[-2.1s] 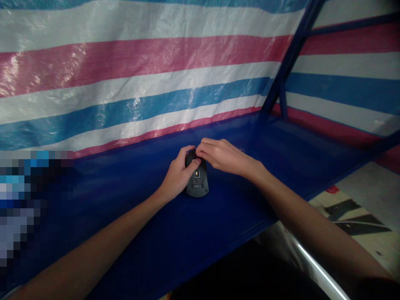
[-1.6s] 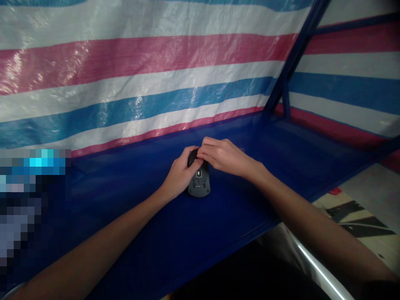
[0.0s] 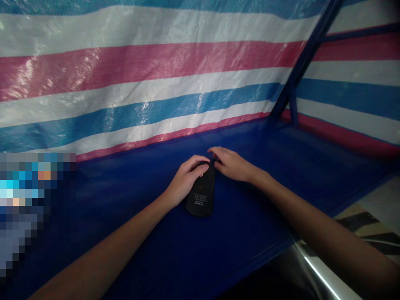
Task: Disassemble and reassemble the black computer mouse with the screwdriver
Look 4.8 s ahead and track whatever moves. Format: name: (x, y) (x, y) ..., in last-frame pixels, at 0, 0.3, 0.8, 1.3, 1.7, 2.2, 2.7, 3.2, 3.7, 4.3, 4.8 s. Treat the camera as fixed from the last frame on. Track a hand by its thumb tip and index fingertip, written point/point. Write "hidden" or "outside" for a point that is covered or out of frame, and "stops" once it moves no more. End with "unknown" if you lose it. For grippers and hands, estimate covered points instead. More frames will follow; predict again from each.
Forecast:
black computer mouse (base): (201, 191) (201, 190) (201, 186) (209, 176) (212, 177) (208, 177) (214, 189) stops
screwdriver with clear and red handle: hidden (232, 163) (241, 155) (232, 148) (233, 143) (218, 129) (225, 143) (227, 147) (234, 147) (230, 144) (227, 147)
left hand: (208, 167)/(211, 163) (207, 165)/(210, 162) (209, 159)/(212, 157) (214, 154)/(220, 154) (215, 154)/(223, 155) (211, 156)/(220, 157) (223, 162)/(226, 165) (225, 162)/(227, 166) (224, 164)/(227, 167) (227, 164)/(229, 169) (225, 165)/(230, 166)
right hand: (216, 161)/(207, 152) (232, 173)/(228, 165) (240, 155)/(238, 155) (237, 147)/(234, 145) (234, 142)/(234, 136) (212, 133)/(212, 133) (210, 151)/(212, 152) (219, 158)/(223, 161) (217, 157)/(223, 163) (217, 156)/(216, 153) (212, 165)/(224, 164)

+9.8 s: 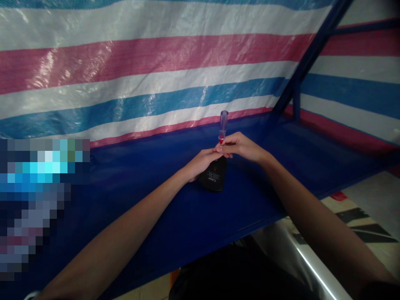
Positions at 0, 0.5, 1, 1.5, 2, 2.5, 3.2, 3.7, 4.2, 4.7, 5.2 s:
screwdriver with clear and red handle: (223, 133) (222, 134) (227, 131) (235, 134) (238, 135) (234, 133) stops
right hand: (217, 150)/(216, 154) (215, 151)/(222, 155) (218, 144)/(217, 147) (215, 147)/(221, 147) (222, 150)/(222, 147) (217, 148)/(226, 151) (215, 148)/(224, 150) (215, 148)/(224, 150) (221, 146)/(218, 145) (216, 148)/(222, 150) (216, 147)/(226, 153)

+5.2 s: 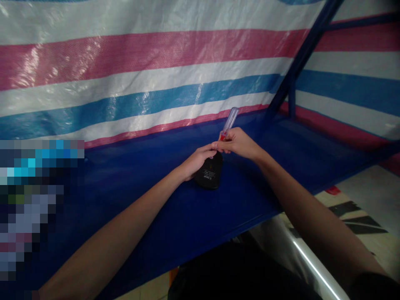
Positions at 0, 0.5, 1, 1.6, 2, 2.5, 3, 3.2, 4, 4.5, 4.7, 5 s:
black computer mouse (base): (209, 172) (208, 172) (208, 172) (210, 171) (211, 171) (210, 171) (211, 172) (211, 172) (211, 170) (206, 155) (206, 153) (216, 135)
screwdriver with clear and red handle: (227, 129) (229, 127) (231, 131) (228, 129) (231, 126) (228, 127) (228, 130) (232, 126) hidden hidden hidden (221, 152)
left hand: (218, 152)/(222, 151) (218, 154)/(222, 153) (220, 152)/(223, 154) (220, 151)/(223, 153) (221, 153)/(223, 153) (220, 155)/(223, 153) (221, 155)/(224, 153) (220, 154)/(224, 153) (216, 146)/(221, 150) (194, 137)/(198, 137) (190, 135)/(195, 135) (196, 137)/(201, 140)
right hand: (211, 145)/(222, 151) (212, 141)/(222, 148) (215, 146)/(217, 137) (216, 145)/(218, 136) (219, 140)/(220, 131) (216, 144)/(218, 136) (216, 145)/(218, 140) (218, 141)/(220, 136) (222, 149)/(222, 151) (208, 145)/(204, 145) (206, 149)/(202, 138) (217, 133)/(214, 129)

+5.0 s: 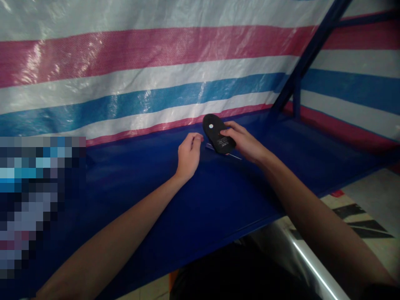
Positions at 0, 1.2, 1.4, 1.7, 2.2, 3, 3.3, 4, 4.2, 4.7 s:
black computer mouse (base): (218, 135) (216, 133) (216, 132) (216, 132) (216, 133) (209, 141) stops
left hand: (198, 136)/(203, 139) (227, 169)/(219, 173) (227, 170)/(219, 172) (227, 169)/(218, 172) (217, 143)/(213, 144) (211, 138)/(206, 135) stops
right hand: (219, 133)/(217, 129) (217, 132)/(216, 127) (218, 131)/(216, 126) (216, 132)/(215, 126) (218, 134)/(213, 125) (212, 142)/(208, 128) (213, 141)/(210, 130) stops

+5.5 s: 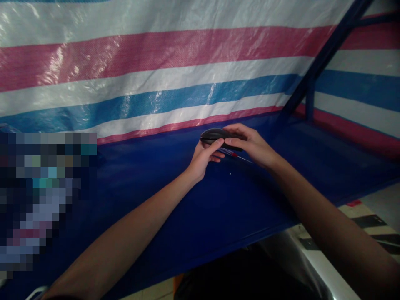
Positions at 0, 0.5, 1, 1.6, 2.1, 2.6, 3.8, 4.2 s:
black computer mouse (base): (221, 142) (221, 142) (221, 142) (221, 142) (221, 142) (220, 144) (215, 152) (215, 150)
black mouse top shell: (221, 133) (221, 134) (221, 133) (221, 133) (222, 132) (223, 135) (246, 140) (246, 140)
left hand: (223, 139)/(219, 138) (223, 139)/(219, 139) (223, 139)/(219, 139) (223, 139)/(219, 139) (223, 139)/(218, 138) (224, 141)/(221, 139) (212, 134)/(224, 142) (214, 134)/(223, 142)
right hand: (224, 141)/(222, 131) (224, 141)/(223, 132) (224, 141)/(222, 132) (224, 141)/(222, 132) (224, 140)/(223, 129) (225, 142)/(221, 131) (220, 152)/(210, 146) (215, 162)/(213, 155)

